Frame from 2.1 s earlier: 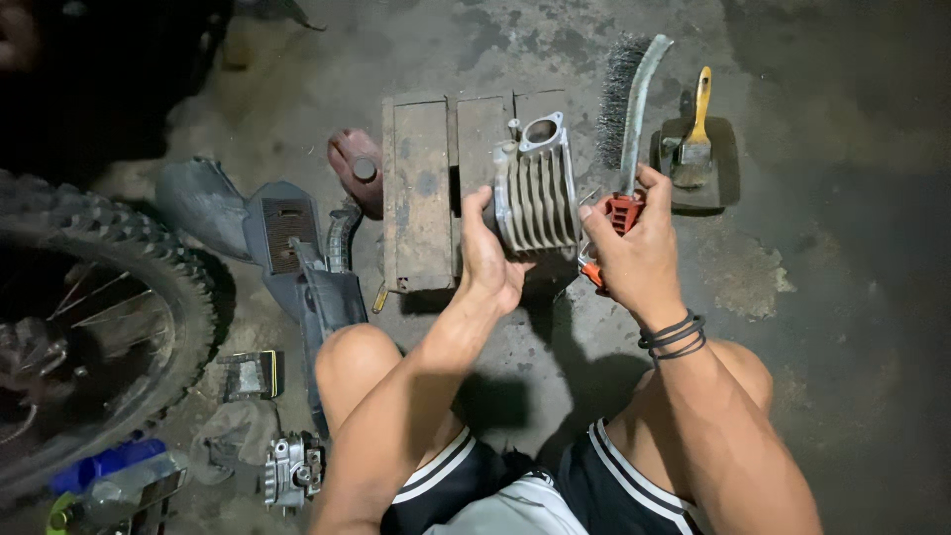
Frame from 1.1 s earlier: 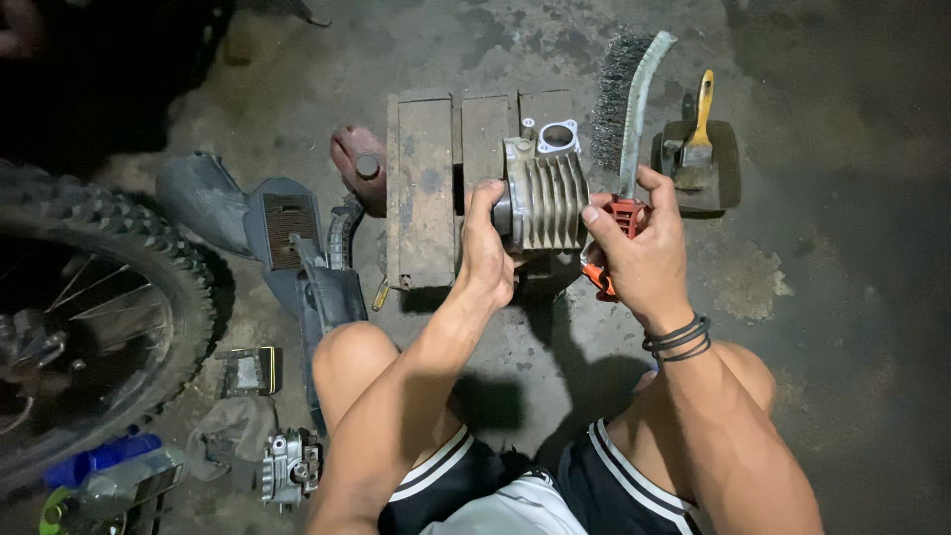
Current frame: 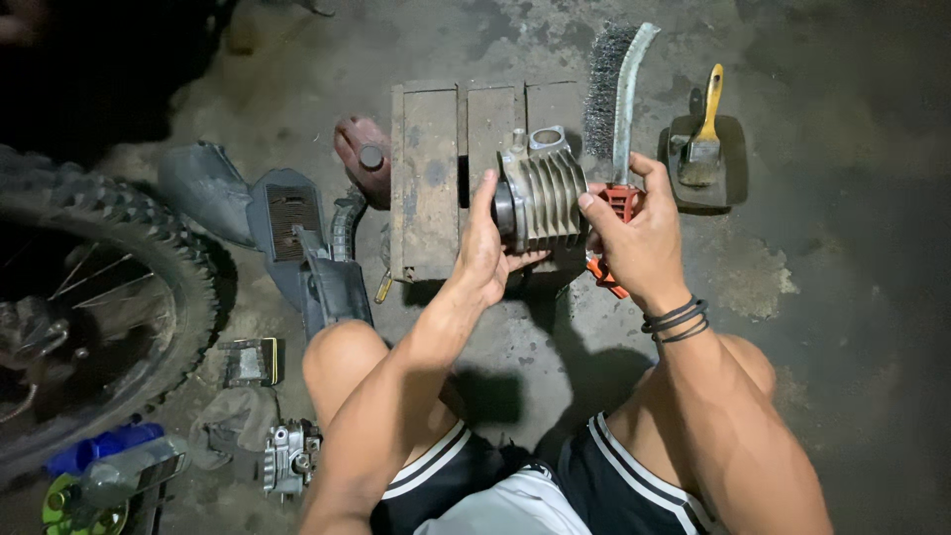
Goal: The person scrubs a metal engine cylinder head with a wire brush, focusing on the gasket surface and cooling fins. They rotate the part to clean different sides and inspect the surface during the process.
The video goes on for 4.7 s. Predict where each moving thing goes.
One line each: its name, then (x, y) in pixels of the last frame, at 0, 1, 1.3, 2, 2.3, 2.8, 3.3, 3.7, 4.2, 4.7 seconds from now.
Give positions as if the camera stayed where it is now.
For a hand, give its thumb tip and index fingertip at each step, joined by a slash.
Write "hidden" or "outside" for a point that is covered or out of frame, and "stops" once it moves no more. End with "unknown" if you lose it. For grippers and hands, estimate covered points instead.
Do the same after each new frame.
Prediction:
finned metal engine cylinder: (541, 193) (496, 199) (486, 202) (484, 203) (488, 205) (489, 201) stops
wire brush with red handle: (621, 140) (574, 180) (570, 203) (587, 223) (583, 211) (544, 182) (535, 187) (527, 154) (527, 177) (524, 194)
left hand: (494, 163)/(505, 186) (503, 224)/(460, 183) (490, 221)/(460, 164) (497, 244)/(477, 166) (495, 179)/(469, 144) (499, 183)/(471, 149) (495, 179)/(467, 148) (493, 176)/(461, 146) stops
right hand: (588, 198)/(624, 160) (549, 239)/(577, 200) (550, 253)/(568, 223) (624, 284)/(616, 241) (597, 259)/(601, 223) (538, 226)/(551, 200) (526, 250)/(538, 206) (512, 231)/(528, 186) (514, 252)/(527, 198) (519, 272)/(531, 209)

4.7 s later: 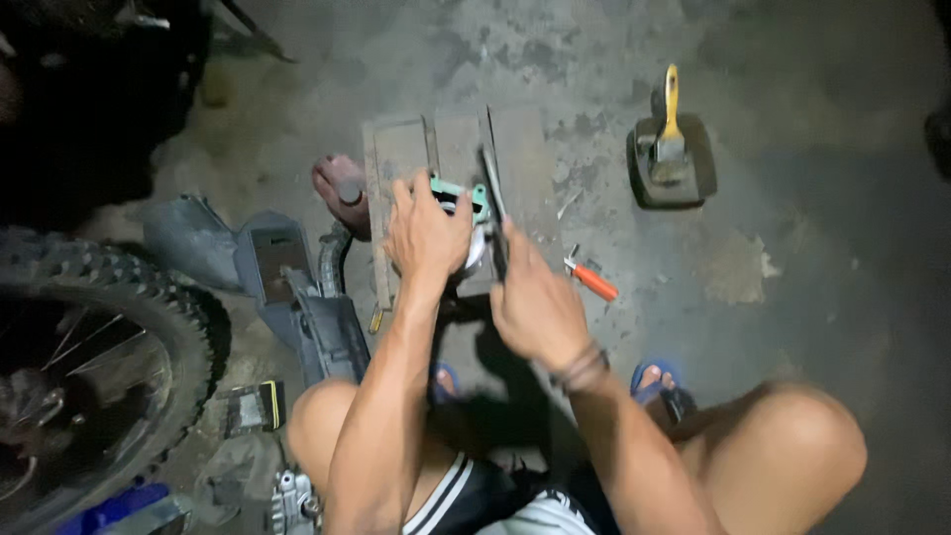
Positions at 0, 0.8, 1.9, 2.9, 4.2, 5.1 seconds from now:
wire brush with red handle: (496, 213) (493, 189) (506, 205) (531, 216) (542, 202) (503, 169)
right hand: (500, 287)/(505, 225) (516, 252)/(519, 211) (536, 274)/(523, 225) (569, 265)/(550, 233) (589, 251)/(576, 225) (544, 198)/(522, 172)

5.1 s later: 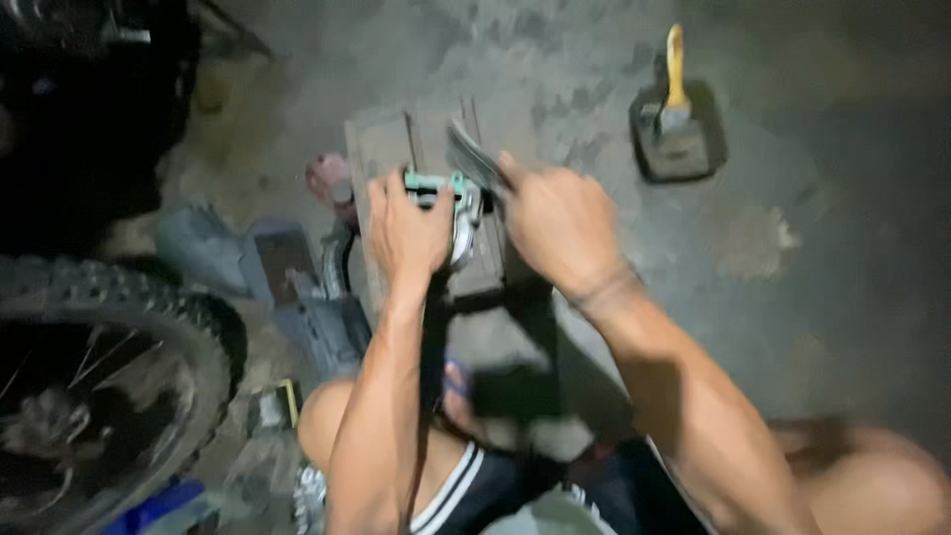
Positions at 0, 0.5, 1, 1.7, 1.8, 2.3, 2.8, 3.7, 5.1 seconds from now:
wire brush with red handle: (483, 165) (493, 169) (508, 180) (572, 242) (539, 262) (512, 271) (505, 255) (508, 242) (507, 230)
left hand: (449, 188)/(409, 170) (451, 190)/(409, 172) (450, 192)/(403, 175) (470, 252)/(378, 198) (459, 242)/(380, 195) (450, 185)/(448, 177) (437, 182)/(434, 181) stops
right hand: (526, 194)/(504, 167) (527, 204)/(514, 173) (548, 228)/(536, 193) (583, 302)/(588, 275) (563, 315)/(561, 275) (535, 323)/(530, 287) (529, 303)/(523, 271) (531, 284)/(527, 251) (534, 272)/(527, 236)

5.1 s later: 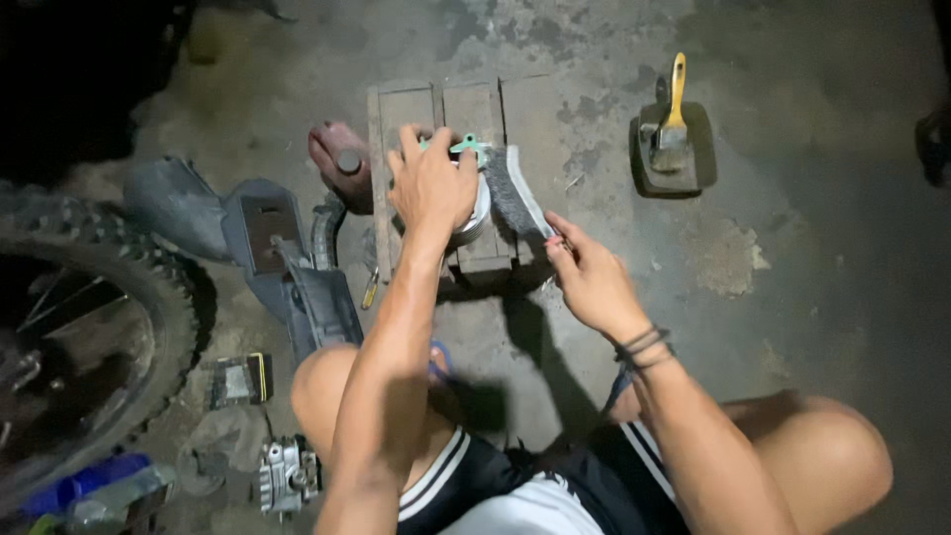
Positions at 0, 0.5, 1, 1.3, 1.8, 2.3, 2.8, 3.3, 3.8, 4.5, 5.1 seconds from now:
wire brush with red handle: (529, 208) (530, 228) (578, 219) (580, 240) (549, 222) (543, 219) (544, 214) (547, 205) (554, 219) (569, 231) (590, 226)
left hand: (469, 154)/(457, 150) (470, 158)/(455, 154) (475, 165)/(476, 154) (475, 157)/(459, 129) (481, 181)/(472, 158) (478, 180)/(466, 155) (477, 176)/(470, 153) (477, 177)/(470, 152) (477, 171)/(471, 146) (497, 240)/(401, 181) (493, 236)/(410, 185)
right hand: (554, 251)/(547, 217) (558, 276)/(546, 242) (610, 278)/(614, 231) (611, 295)/(611, 249) (573, 277)/(563, 241) (570, 279)/(563, 239) (568, 273)/(562, 233) (578, 261)/(571, 223) (589, 259)/(579, 228) (591, 284)/(588, 243) (602, 282)/(608, 237)

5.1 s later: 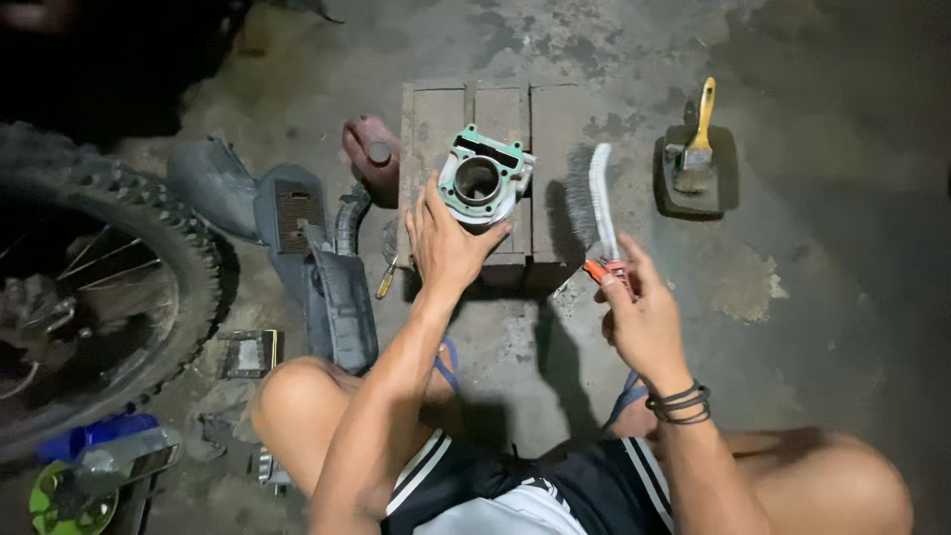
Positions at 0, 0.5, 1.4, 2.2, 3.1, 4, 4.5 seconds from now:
finned metal engine cylinder: (483, 180) (487, 184) (477, 200) stops
wire brush with red handle: (603, 226) (577, 239) (567, 259) (548, 225) (544, 230) (542, 221) (559, 256)
left hand: (508, 229)/(435, 174) (463, 247)/(491, 139) (499, 240)/(475, 147) (479, 253)/(466, 153) stops
right hand: (610, 280)/(620, 238) (592, 290)/(596, 252) (596, 314)/(586, 278) (580, 261)/(567, 248) (568, 282)/(559, 252) (572, 266)/(557, 249) (596, 302)/(588, 272)

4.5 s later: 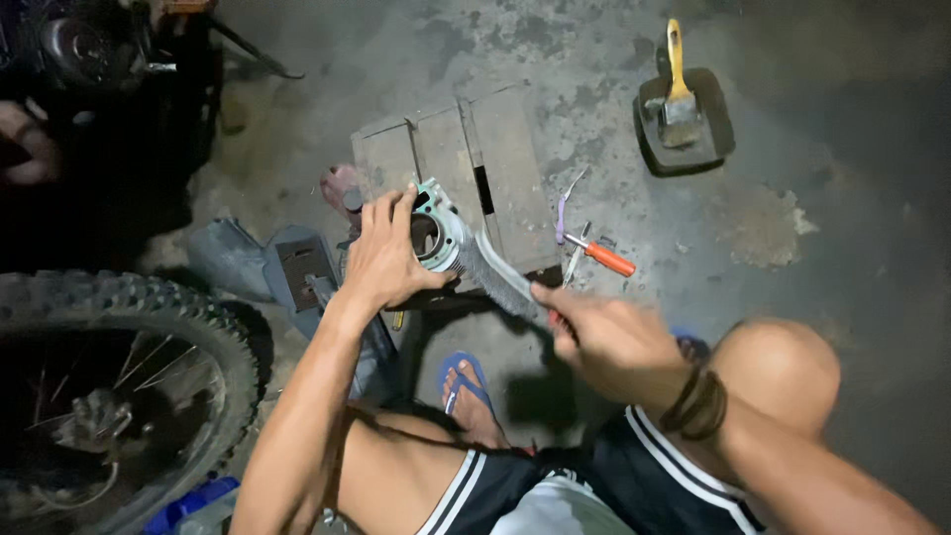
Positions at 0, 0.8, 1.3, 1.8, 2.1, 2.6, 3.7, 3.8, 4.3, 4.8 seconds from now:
wire brush with red handle: (513, 284) (475, 221) (482, 229) (500, 263) (500, 273) (496, 255) (491, 239) (502, 272) (586, 131) (646, 83)
left hand: (455, 281)/(414, 190) (455, 277)/(411, 187) (455, 280)/(412, 188) (453, 281)/(415, 189) (453, 279)/(413, 190) (454, 278)/(414, 187) (453, 274)/(408, 185) (454, 279)/(409, 189) (454, 275)/(410, 178) (454, 278)/(400, 174)
right hand: (559, 322)/(545, 293) (519, 267)/(498, 233) (523, 256)/(506, 241) (544, 316)/(528, 282) (552, 328)/(523, 285) (532, 298)/(516, 276) (531, 291)/(507, 263) (546, 326)/(523, 291) (596, 200)/(607, 144) (646, 158)/(665, 113)

